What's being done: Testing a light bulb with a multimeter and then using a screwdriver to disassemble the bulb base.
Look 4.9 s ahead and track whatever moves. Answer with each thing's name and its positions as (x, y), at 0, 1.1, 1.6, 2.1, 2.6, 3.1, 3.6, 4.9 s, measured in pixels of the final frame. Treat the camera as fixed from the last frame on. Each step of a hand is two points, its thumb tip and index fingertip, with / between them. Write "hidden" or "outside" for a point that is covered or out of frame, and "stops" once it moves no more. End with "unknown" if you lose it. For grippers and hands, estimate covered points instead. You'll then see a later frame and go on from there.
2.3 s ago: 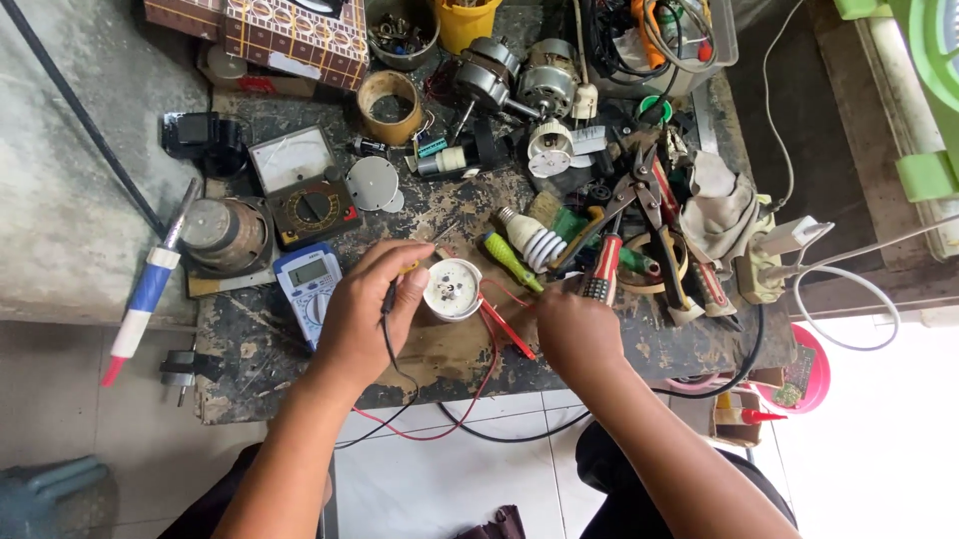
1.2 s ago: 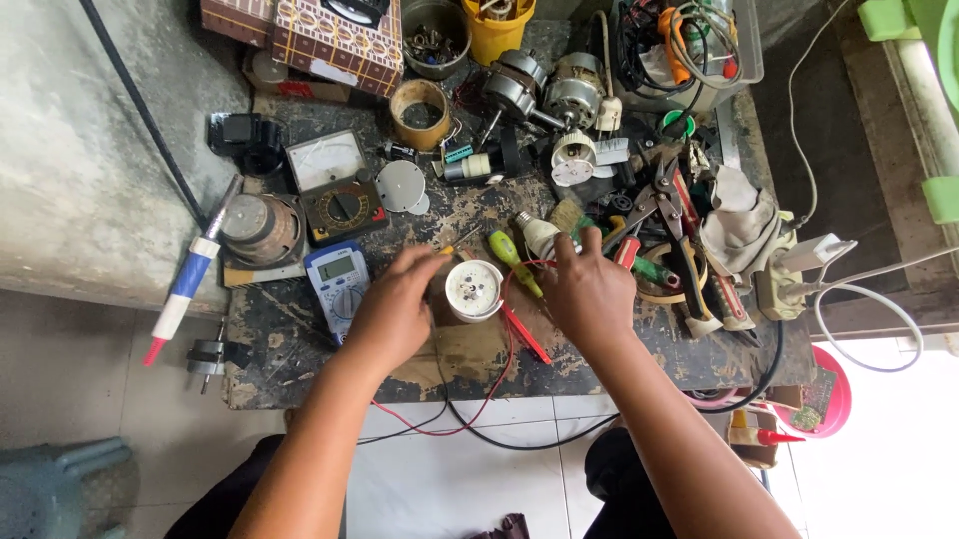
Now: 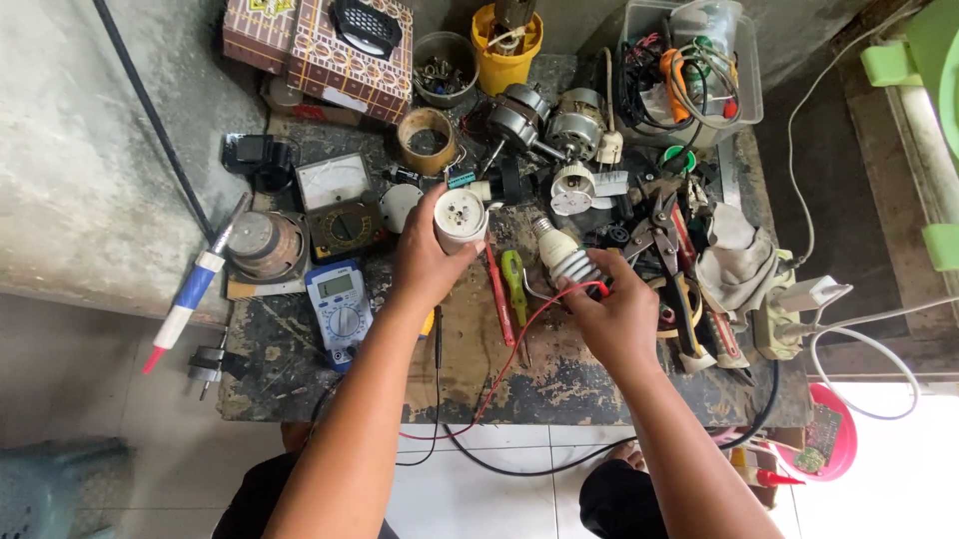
white spiral CFL bulb: (568, 258) (440, 309) (438, 314) (432, 306) (392, 305) (364, 299) (385, 306) (428, 307)
green-handled screwdriver: (515, 295) (515, 295) (515, 295) (515, 295) (518, 285) (513, 280) (514, 273) (538, 330)
red multimeter probe: (598, 287) (512, 332) (535, 332) (502, 338) hidden hidden hidden hidden
left hand: (477, 248)/(446, 188) (481, 330)/(464, 279) (448, 307)/(459, 274) (455, 329)/(441, 277) (430, 314)/(415, 283) (372, 283)/(385, 273) (392, 299)/(409, 273) (412, 301)/(435, 278)
right hand: (560, 285)/(588, 256) (562, 308)/(510, 314) (507, 320)/(512, 316) (510, 330)/(498, 308) (509, 328)/(530, 304) (501, 328)/(515, 317) (523, 301)/(534, 278) (532, 325)/(560, 304)

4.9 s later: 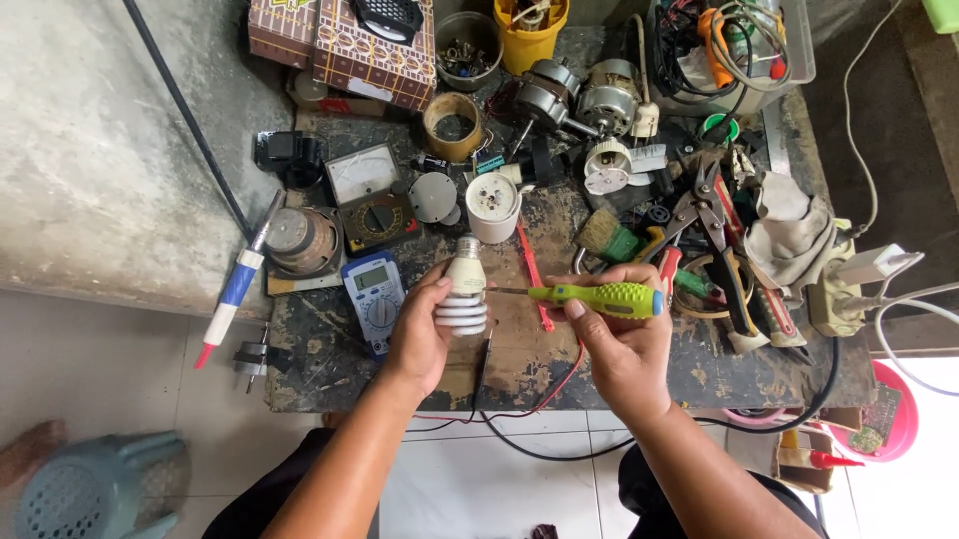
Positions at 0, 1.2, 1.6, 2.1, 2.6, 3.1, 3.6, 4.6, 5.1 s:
white spiral CFL bulb: (465, 287) (444, 277) (441, 277) (430, 274) (424, 283) (421, 284) (422, 286) (436, 287) (437, 289)
green-handled screwdriver: (590, 298) (563, 299) (552, 305) (517, 321) (506, 336) (495, 340) (496, 342) stops
left hand: (446, 283)/(468, 260) (428, 286)/(442, 247) (423, 278)/(443, 248) (426, 270)/(436, 242) (420, 268)/(427, 254) (413, 258)/(432, 260) (421, 263)/(427, 273) (429, 258)/(441, 274) (434, 262)/(445, 275)
right hand: (571, 301)/(600, 279) (559, 307)/(583, 293) (542, 314)/(563, 302) (530, 338)/(534, 320) (519, 355)/(521, 330) (511, 361)/(512, 332) (512, 360)/(504, 331) (508, 369)/(505, 333) (511, 370)/(501, 337)

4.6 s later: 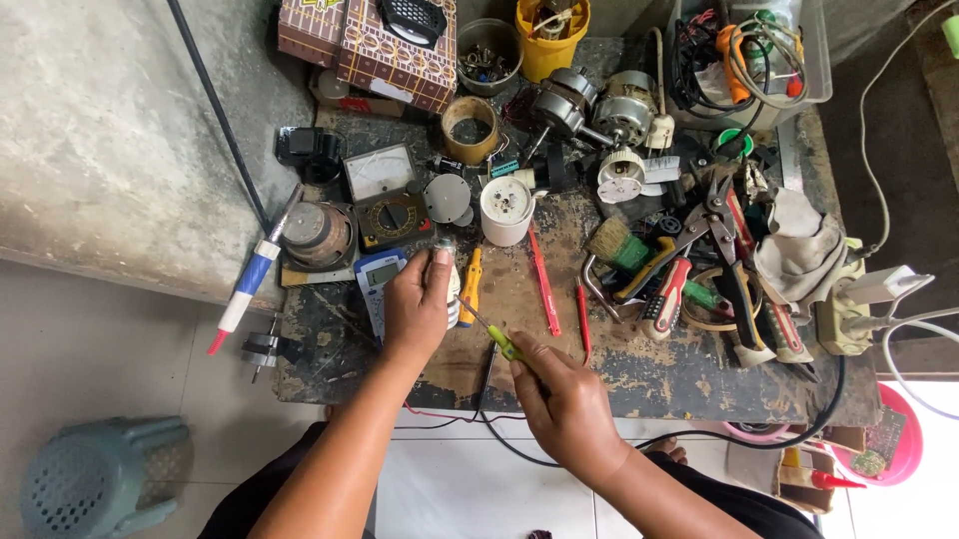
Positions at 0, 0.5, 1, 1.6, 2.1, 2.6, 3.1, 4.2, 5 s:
white spiral CFL bulb: (448, 286) (449, 288) (448, 289) (447, 292) (448, 293) (453, 285) (459, 293) (518, 330) (521, 334)
green-handled screwdriver: (509, 347) (508, 349) (510, 349) (505, 348) (500, 342) (535, 324) (572, 307) (575, 291) (582, 292)
left hand: (444, 257)/(454, 274) (448, 262)/(457, 274) (447, 264)/(455, 279) (448, 264)/(454, 279) (447, 269)/(449, 286) (442, 249)/(465, 264) (442, 267)/(468, 266) (540, 359)/(530, 332) (550, 356)/(534, 330)
right hand: (517, 370)/(515, 334) (519, 371)/(511, 338) (516, 364)/(508, 339) (515, 369)/(505, 342) (515, 366)/(502, 346) (536, 346)/(529, 322) (577, 327)/(566, 293) (534, 303)/(542, 312) (536, 307)/(541, 311)

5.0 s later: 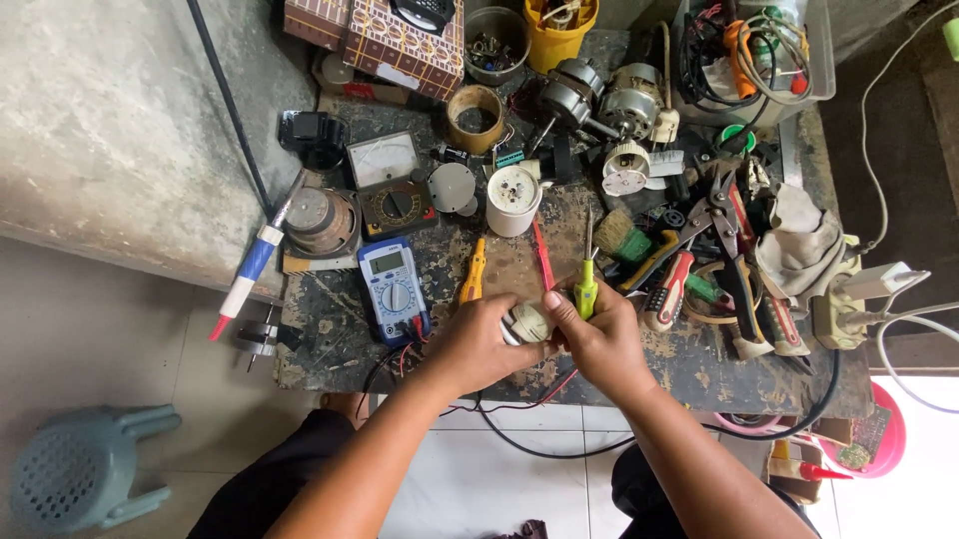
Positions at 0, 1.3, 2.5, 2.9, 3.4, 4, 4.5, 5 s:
white spiral CFL bulb: (526, 323) (529, 310) (539, 305) (540, 306) (539, 305) (539, 300) (524, 307) (522, 308)
green-handled screwdriver: (587, 283) (576, 358) (559, 338) (575, 343) (565, 343) (567, 357) stops
left hand: (556, 345)/(539, 319) (533, 333)/(516, 304) (542, 325)/(526, 300) (542, 326)/(528, 302) (542, 327)/(526, 302) (541, 319)/(526, 296) (527, 335)/(512, 302) (529, 330)/(510, 298)
right hand: (542, 297)/(546, 301) (586, 386)/(581, 360) (573, 359)/(581, 359) (572, 347)/(568, 343) (576, 355)/(566, 349) (574, 378)/(569, 353) stops

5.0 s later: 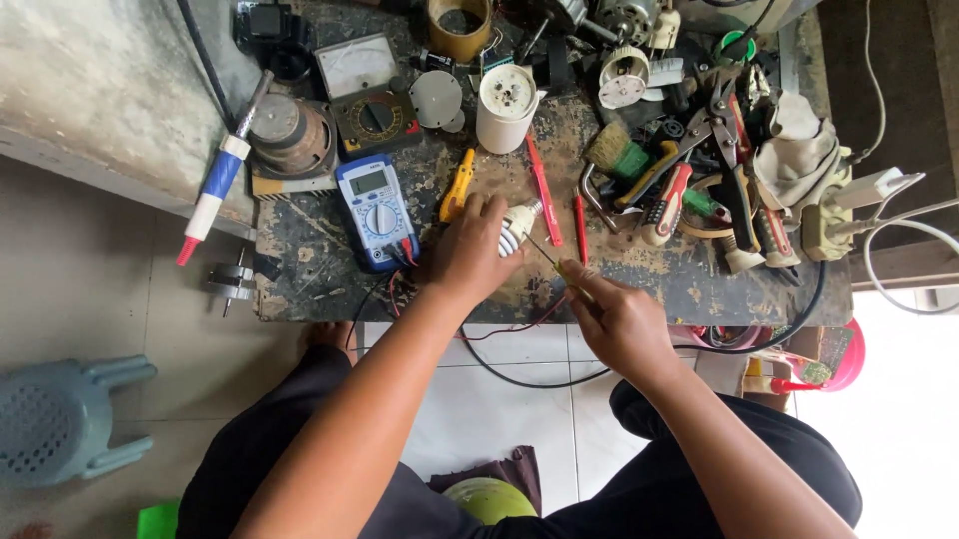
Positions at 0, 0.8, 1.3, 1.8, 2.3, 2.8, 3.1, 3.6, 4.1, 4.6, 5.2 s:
green-handled screwdriver: (568, 274) (558, 261) (560, 260) (558, 265) (561, 261) (569, 267) (548, 271) (570, 265) (552, 261) (557, 272) (564, 274)
left hand: (523, 250)/(503, 217) (524, 249)/(516, 217) (526, 250)/(517, 216) (529, 251)/(515, 217) (528, 252)/(512, 215) (528, 251)/(513, 219) (528, 247)/(508, 216) (527, 254)/(511, 219) (523, 243)/(509, 223) (522, 243)/(515, 222) (526, 248)/(522, 227)
right hand: (573, 296)/(562, 267) (572, 278)/(566, 274) (576, 278)/(567, 264) (567, 289)/(561, 264) (559, 283)/(556, 267) (566, 274)/(558, 254) (550, 296)/(549, 263) (567, 277)/(558, 258) (560, 281)/(548, 255) (567, 297)/(556, 274) (571, 295)/(558, 269)

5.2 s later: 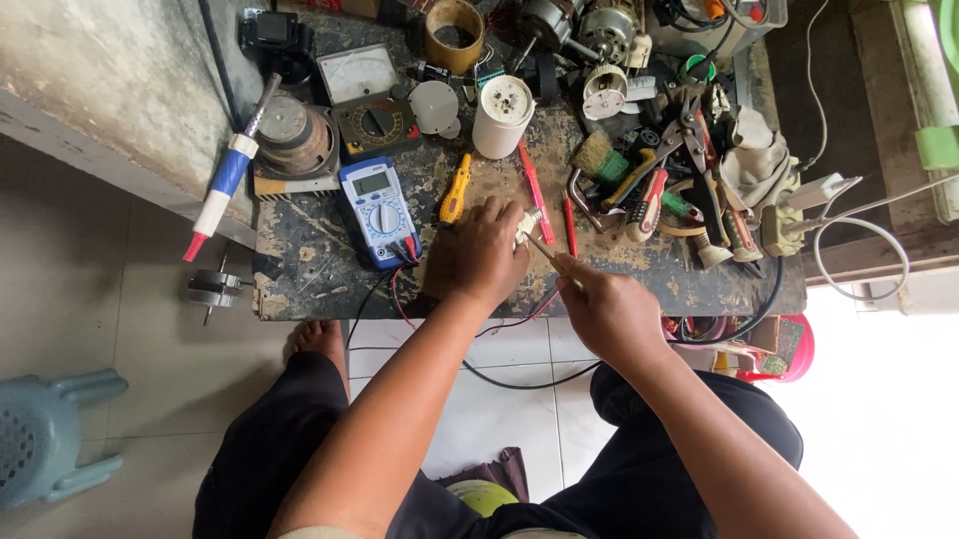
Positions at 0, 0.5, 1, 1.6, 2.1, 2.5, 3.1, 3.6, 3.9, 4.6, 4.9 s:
green-handled screwdriver: (562, 266) (563, 244) (564, 251) (562, 253) (563, 260) (572, 268) (566, 267) (566, 270) (562, 269) (566, 275) (569, 278)
right hand: (570, 286)/(556, 262) (585, 261)/(574, 253) (573, 254)/(570, 262) (576, 268)/(571, 257) (575, 282)/(573, 276) (582, 275)/(583, 284) (580, 281)/(577, 281) (581, 283)/(576, 280) (580, 285)/(572, 276) (570, 282)/(563, 273) (571, 284)/(567, 274)

